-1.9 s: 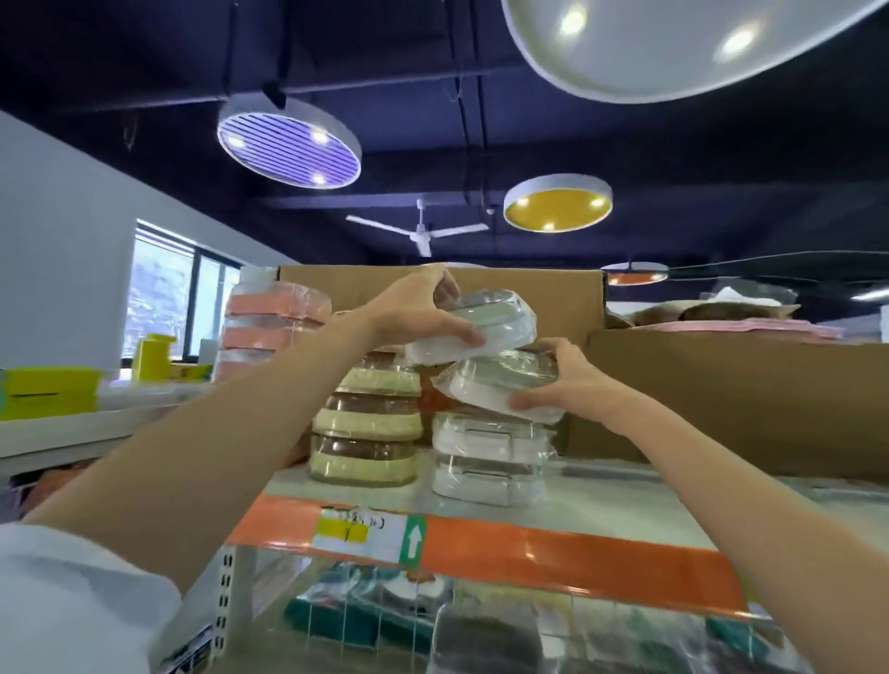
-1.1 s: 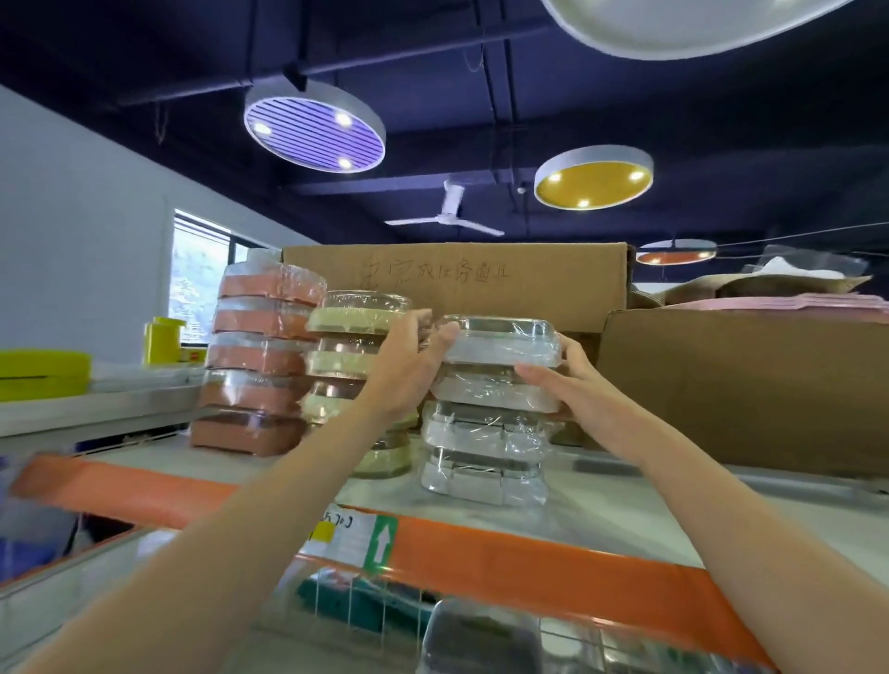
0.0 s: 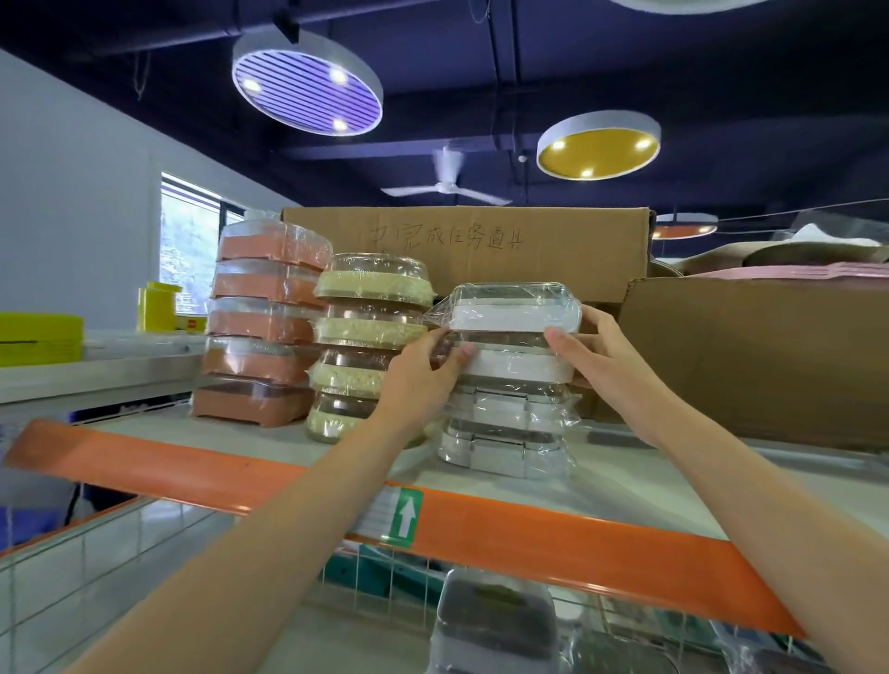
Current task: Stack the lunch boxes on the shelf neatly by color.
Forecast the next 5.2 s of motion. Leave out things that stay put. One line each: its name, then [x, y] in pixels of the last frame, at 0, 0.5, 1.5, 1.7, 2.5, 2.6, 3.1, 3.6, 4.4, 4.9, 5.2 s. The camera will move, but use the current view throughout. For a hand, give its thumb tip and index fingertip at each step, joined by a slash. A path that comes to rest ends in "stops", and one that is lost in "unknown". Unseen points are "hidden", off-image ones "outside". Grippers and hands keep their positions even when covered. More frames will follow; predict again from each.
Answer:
gray rectangular lunch box: [496, 617] [496, 617] [496, 617] [496, 617] [496, 617] [496, 617] [491, 640] outside outside outside outside
gray rectangular lunch box: [492, 663] [492, 663] [492, 663] [492, 663] [492, 663] [492, 663] [492, 663] [503, 653] outside [535, 598] [579, 429]
left hand: [474, 335]/[449, 321] [477, 340]/[447, 320] [456, 420]/[439, 389] [464, 566]/[454, 539] [434, 661]/[445, 617] [426, 654]/[443, 609] [418, 625]/[416, 615] outside/[499, 600] outside outside/[563, 555] [807, 601]/[596, 360]
right hand: [543, 331]/[564, 304] [543, 332]/[552, 338] [532, 430]/[558, 372] [504, 604]/[508, 536] [471, 665]/[504, 566] [465, 655]/[500, 557] outside/[508, 574] outside outside unknown

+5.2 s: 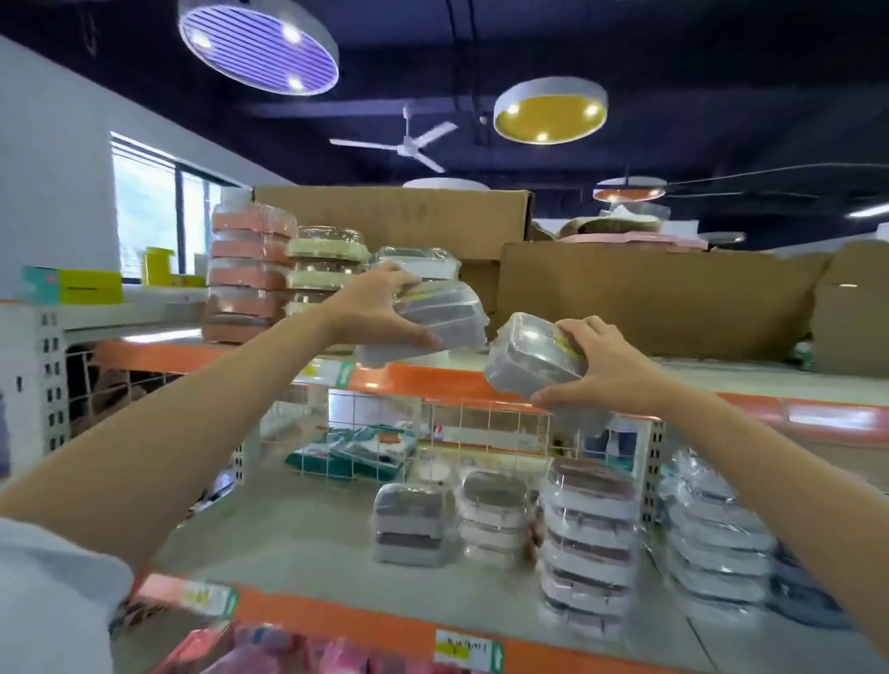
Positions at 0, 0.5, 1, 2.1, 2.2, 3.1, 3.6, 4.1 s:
gray rectangular lunch box: [539, 364] [523, 356] [508, 354] stops
gray rectangular lunch box: [428, 321] [491, 283] [520, 314] [509, 321] [509, 320] [499, 318] stops
left hand: [444, 341]/[428, 284] [496, 285]/[478, 245] [531, 317]/[514, 286] [485, 333]/[465, 309] [482, 333]/[464, 310] [392, 297]/[378, 295] [389, 280]/[373, 280] [385, 276]/[381, 278]
right hand: [523, 399]/[543, 326] [505, 359]/[522, 326] [534, 322]/[548, 295] [523, 341]/[533, 303] [523, 340]/[532, 302] [434, 303]/[466, 308] [434, 285]/[473, 291] [437, 274]/[449, 269]

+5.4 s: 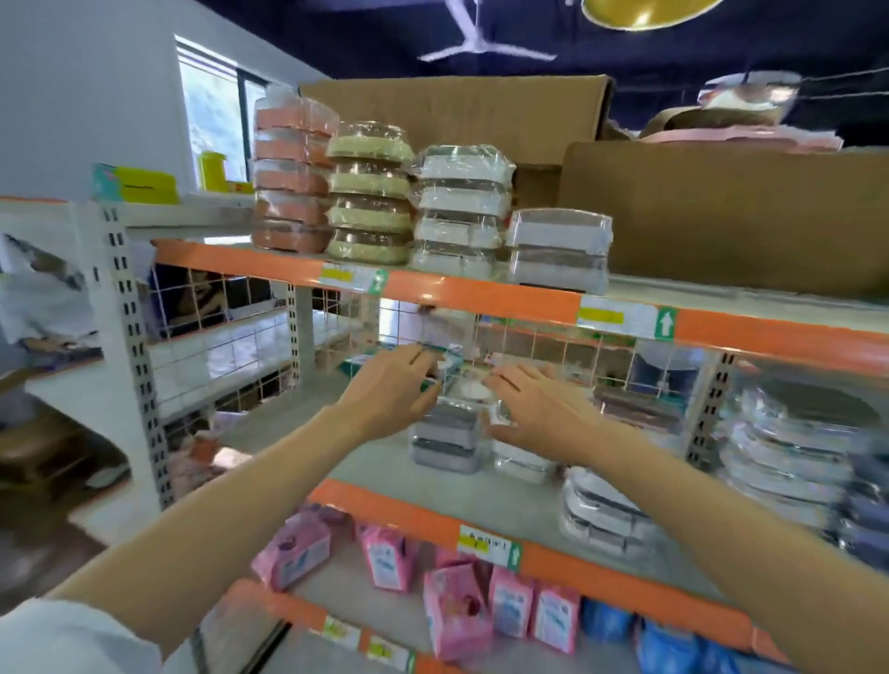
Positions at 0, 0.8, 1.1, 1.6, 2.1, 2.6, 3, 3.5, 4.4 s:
gray rectangular lunch box: [450, 421] [438, 416] [440, 419] [455, 463] [490, 483] [534, 451] [588, 314] [592, 183] [563, 192]
gray rectangular lunch box: [446, 454] [446, 454] [446, 454] [441, 442] [438, 458] [431, 426] [441, 272] [515, 118] [582, 146]
left hand: [439, 374]/[428, 365] [378, 403]/[380, 390] [369, 399]/[373, 388] [448, 432]/[451, 410] [443, 476]/[444, 431] [444, 456]/[439, 395] [451, 305]/[446, 227] [520, 130]/[503, 79] [601, 146]/[576, 135]
right hand: [478, 420]/[478, 373] [416, 435]/[440, 389] [425, 440]/[442, 391] [440, 486]/[466, 427] [478, 511]/[503, 438] [520, 503]/[550, 395] [564, 364]/[602, 264] [574, 194]/[612, 146] [585, 199]/[616, 170]

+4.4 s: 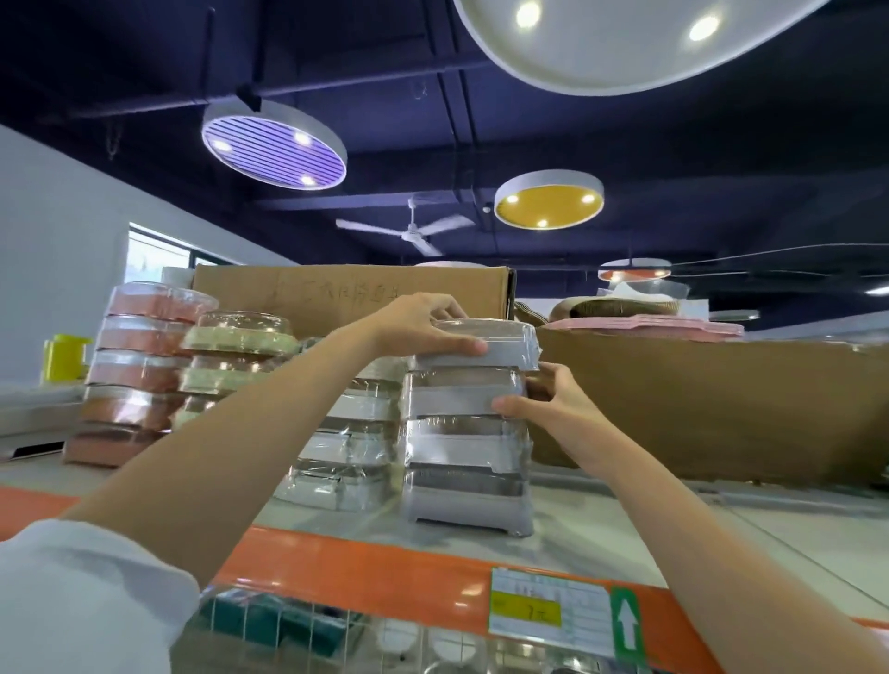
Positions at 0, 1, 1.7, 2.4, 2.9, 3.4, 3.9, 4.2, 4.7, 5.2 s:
left hand: [496, 349]/[473, 330] [474, 351]/[470, 330] [450, 342]/[460, 331] [447, 345]/[458, 326] [438, 372]/[432, 326] [408, 594]/[385, 586] outside outside outside outside
right hand: [490, 403]/[526, 363] [486, 420]/[517, 373] [490, 421]/[514, 359] [489, 418]/[515, 367] [493, 431]/[541, 368] [468, 659]/[469, 584] outside outside/[444, 659] outside/[457, 647] outside

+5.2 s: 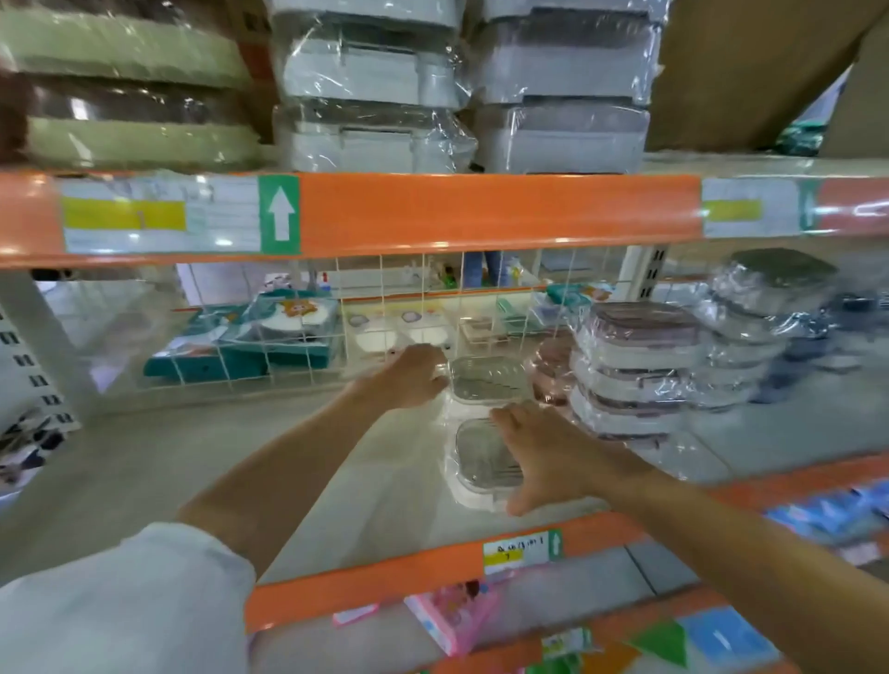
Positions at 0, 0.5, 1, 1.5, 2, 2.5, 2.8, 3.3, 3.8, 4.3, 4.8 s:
cream rounded lunch box: [492, 461] [541, 489] [601, 518] [881, 406] outside [801, 83] [713, 106] [733, 104] [684, 99] [695, 101] [705, 93]
cream rounded lunch box: [486, 385] [494, 388] [507, 425] [856, 326] outside [740, 154] [708, 158] stops
left hand: [446, 374]/[441, 366] [500, 414]/[480, 359] [533, 459]/[488, 380] outside/[784, 258] outside [789, 161]/[711, 76] [808, 82]/[685, 61] [817, 116]/[724, 100] [732, 116]/[666, 72] [729, 115]/[681, 93] [803, 212]/[795, 207]
right hand: [506, 505]/[492, 421] [563, 537]/[548, 421] [681, 616]/[625, 462] outside outside [876, 98]/[876, 14] [795, 82]/[760, 19] [836, 141]/[783, 67] [794, 124]/[741, 62] [813, 115]/[781, 23] [882, 236]/[817, 199]

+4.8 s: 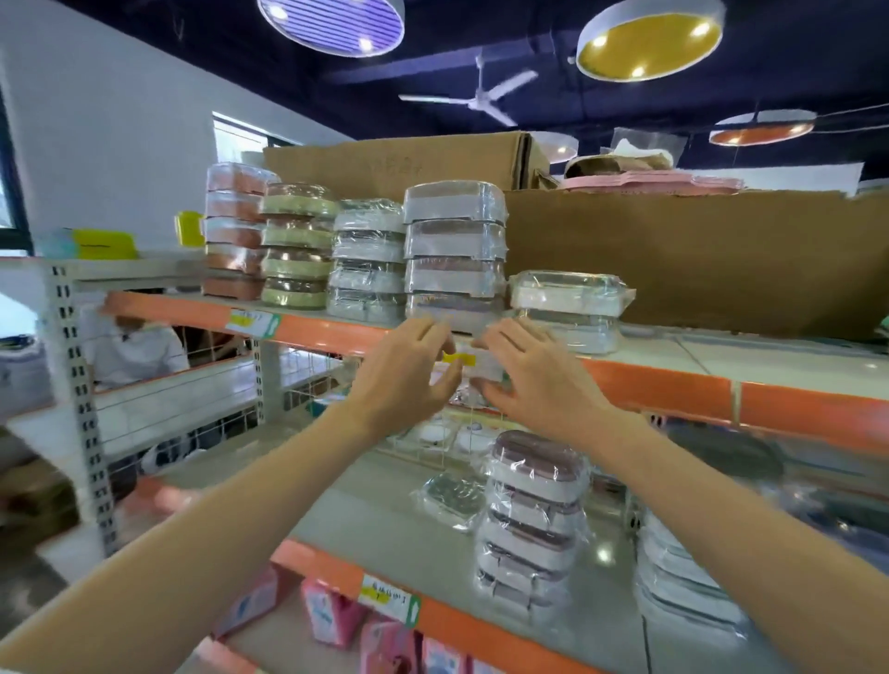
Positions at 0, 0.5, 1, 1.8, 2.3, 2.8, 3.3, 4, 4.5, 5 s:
cream rounded lunch box: [453, 499] [453, 499] [452, 496] [397, 528] [393, 535] [544, 390] [606, 252] [573, 261] stops
left hand: [456, 362]/[444, 358] [374, 466]/[380, 447] [372, 491]/[382, 478] [360, 473]/[370, 461] [350, 464]/[360, 450] [432, 336]/[440, 331] [512, 261]/[517, 243] [534, 268]/[519, 254] [530, 262]/[520, 247] [528, 265]/[521, 269]
right hand: [472, 381]/[480, 359] [394, 503]/[412, 473] [425, 513]/[457, 473] [370, 546]/[407, 496] [368, 597]/[411, 504] [520, 452]/[566, 331] [587, 278]/[632, 202] [577, 262]/[617, 234] [578, 266]/[615, 232] [580, 272]/[609, 231]

